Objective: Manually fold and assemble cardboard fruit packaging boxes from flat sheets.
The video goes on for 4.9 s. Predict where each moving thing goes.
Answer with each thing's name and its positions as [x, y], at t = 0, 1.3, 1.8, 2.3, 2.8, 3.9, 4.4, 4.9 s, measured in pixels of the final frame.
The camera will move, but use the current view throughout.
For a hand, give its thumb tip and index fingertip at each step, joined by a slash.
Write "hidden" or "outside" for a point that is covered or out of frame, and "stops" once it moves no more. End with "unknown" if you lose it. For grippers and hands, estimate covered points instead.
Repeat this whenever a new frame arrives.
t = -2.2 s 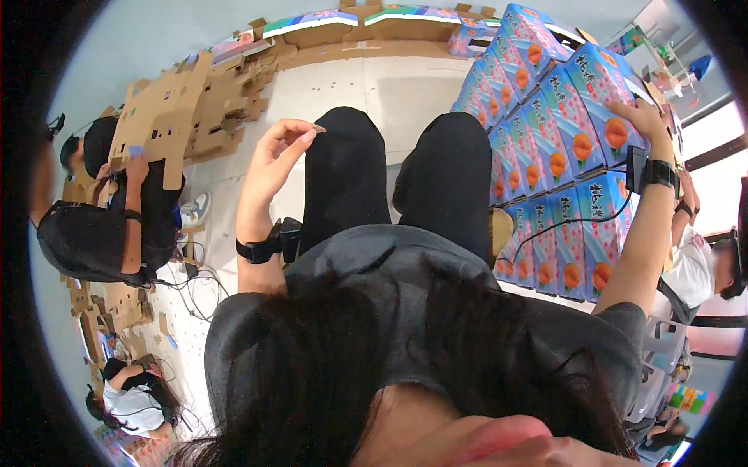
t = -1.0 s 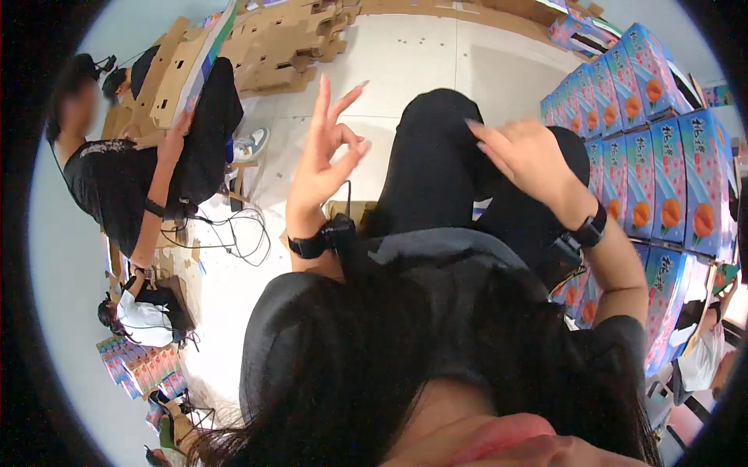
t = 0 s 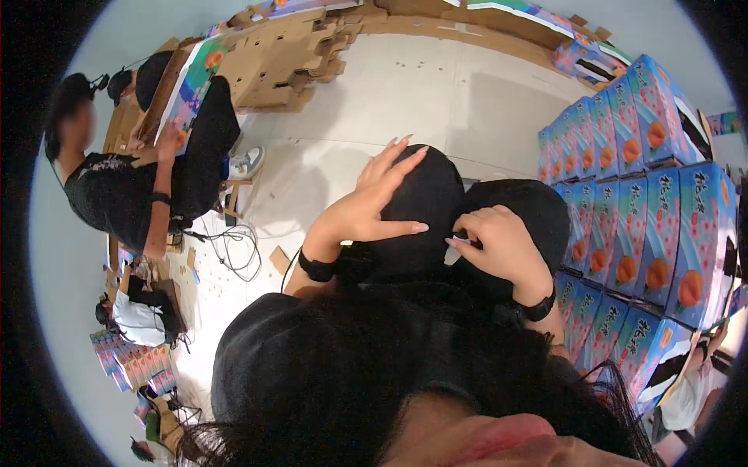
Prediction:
left hand: [418, 230]/[422, 154] [425, 209]/[415, 145] [433, 261]/[452, 199] [430, 267]/[452, 212] unknown
right hand: [455, 242]/[467, 236] [555, 174]/[557, 175] [541, 195]/[542, 193] [563, 150]/[601, 153] [576, 157]/[600, 154] [561, 167]/[564, 166] [476, 222]/[473, 204] [475, 221]/[478, 206]

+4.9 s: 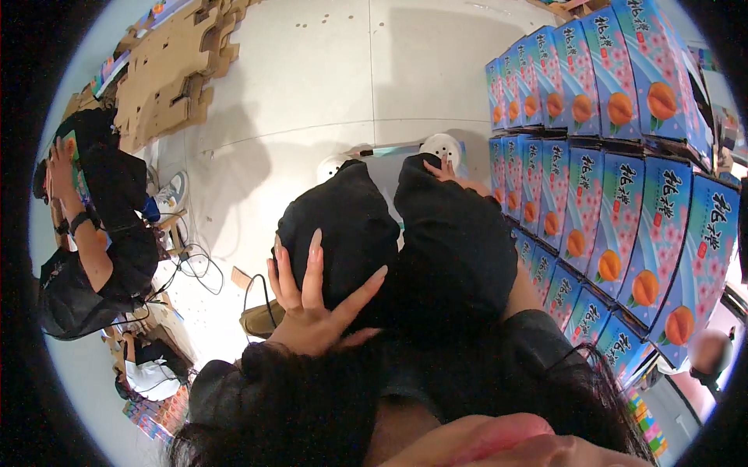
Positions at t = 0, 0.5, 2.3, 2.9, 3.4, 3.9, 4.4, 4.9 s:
colorful cardboard peach box: hidden hidden [232, 221] [232, 221] [232, 221] [232, 221] [248, 192] [250, 187]
left hand: [376, 322]/[380, 277] [369, 291]/[362, 251] [353, 302]/[347, 279] [307, 320]/[311, 308] [215, 352]/[215, 342] [242, 200]/[248, 195] [284, 200]/[253, 185] [300, 203]/[264, 203]
right hand: [426, 184]/[427, 164] [472, 153]/[468, 157] [613, 371]/[634, 361] [452, 307]/[486, 308] [450, 301]/[487, 311] [445, 305]/[480, 321] [446, 319]/[481, 327] [430, 311]/[464, 317]

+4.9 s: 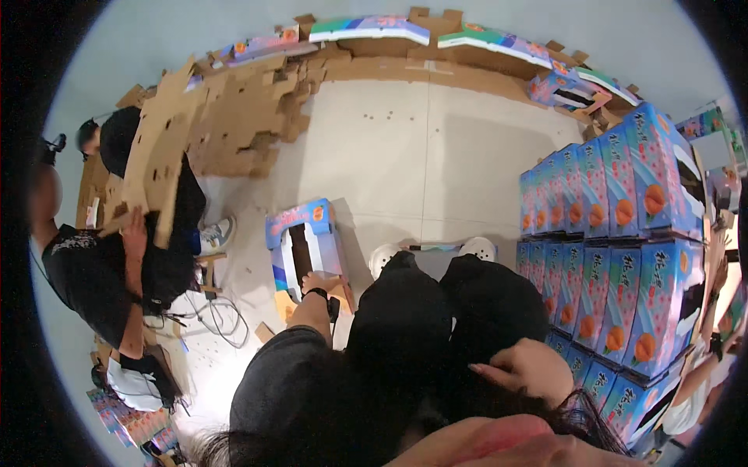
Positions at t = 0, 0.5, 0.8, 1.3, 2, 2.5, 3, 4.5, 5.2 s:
colorful cardboard peach box: [306, 255] [303, 248] [289, 267] outside outside [489, 458] [478, 466] outside [501, 449]
left hand: [344, 281]/[308, 273] [347, 224]/[325, 224] [358, 241]/[310, 197] [417, 415]/[390, 397] [435, 407]/[442, 378] [466, 390]/[447, 380] [462, 388]/[432, 385] outside/[447, 462] [442, 431]/[472, 424]
right hand: [478, 369]/[500, 377] [484, 365]/[499, 375] [499, 358]/[508, 361] [547, 449]/[544, 451] [519, 374]/[552, 362] [521, 374]/[546, 366] [506, 385]/[530, 380] outside/[599, 466] [590, 446]/[628, 449]

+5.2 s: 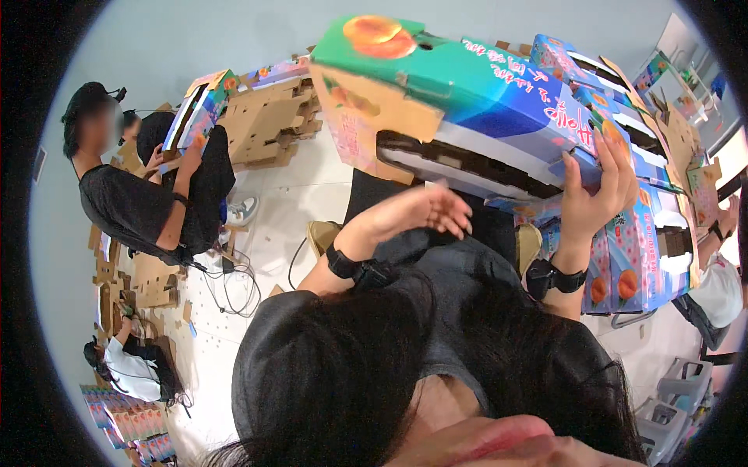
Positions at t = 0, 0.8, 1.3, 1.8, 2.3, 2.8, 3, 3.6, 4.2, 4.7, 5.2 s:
colorful cardboard peach box: [462, 114] [466, 122] [440, 202] [523, 93] [506, 85] [504, 99] [505, 99] [484, 99] [491, 102] [517, 104] [532, 110]
left hand: [435, 184]/[468, 211] [401, 190]/[410, 164] [344, 169]/[367, 150] [385, 169]/[406, 150] [373, 174]/[399, 155] [383, 187]/[400, 162] [382, 185]/[402, 163] [376, 178]/[398, 161] [375, 176]/[398, 159] [399, 202]/[388, 151] [430, 204]/[415, 135]
right hand: [565, 152]/[601, 137] [583, 211]/[610, 157] [567, 267]/[593, 184] [586, 216]/[650, 165] [536, 171]/[540, 149] [533, 180]/[529, 161] [533, 180]/[528, 162] [508, 203]/[519, 161] [503, 213]/[500, 181] [520, 226]/[509, 195] [534, 225]/[522, 197]

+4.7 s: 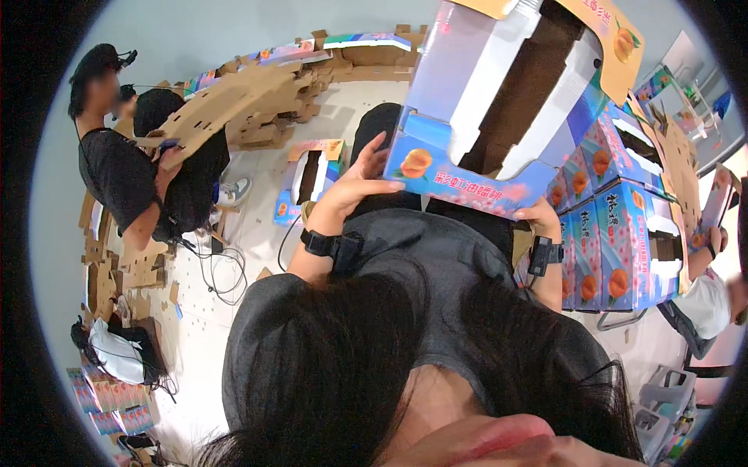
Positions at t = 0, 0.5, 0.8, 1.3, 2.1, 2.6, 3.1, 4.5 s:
colorful cardboard peach box: [517, 99] [531, 105] [529, 100] [523, 110] [524, 108] [543, 101] [500, 94] [560, 118]
left hand: [396, 185]/[387, 136] [428, 186]/[417, 120] [426, 183]/[416, 121] [405, 185]/[400, 128] [409, 195]/[402, 112] [414, 185]/[397, 119] [411, 167]/[390, 113] [437, 201]/[418, 71]
right hand: [513, 217]/[503, 187] [526, 219]/[516, 191] [542, 204]/[529, 187] [549, 198]/[535, 180] [559, 201]/[537, 168] [562, 206]/[550, 168] [529, 193]/[541, 150] [630, 234]/[627, 196]

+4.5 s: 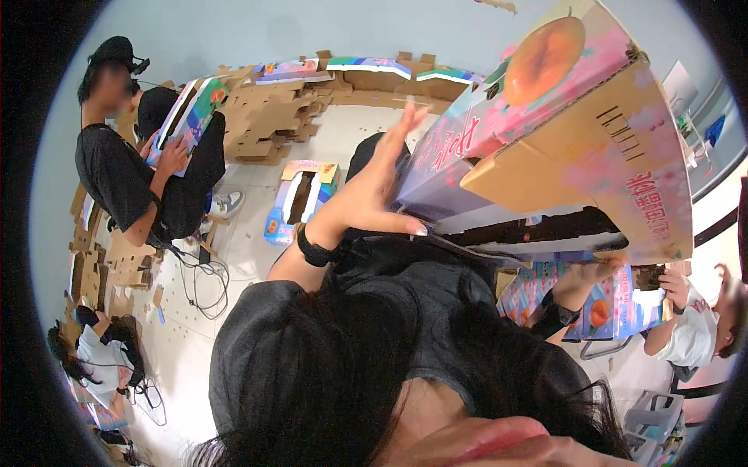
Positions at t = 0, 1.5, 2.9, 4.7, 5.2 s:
colorful cardboard peach box: [549, 158] [474, 136] [611, 156] [620, 280] [620, 275]
left hand: [426, 234]/[418, 109] [397, 249]/[389, 168] [395, 212]/[392, 166] [405, 231]/[403, 177] [388, 186]/[391, 183]
right hand: [612, 268]/[611, 231] [501, 232]/[505, 203] [604, 252]/[616, 241] [634, 319]/[641, 312] [488, 250]/[490, 231]

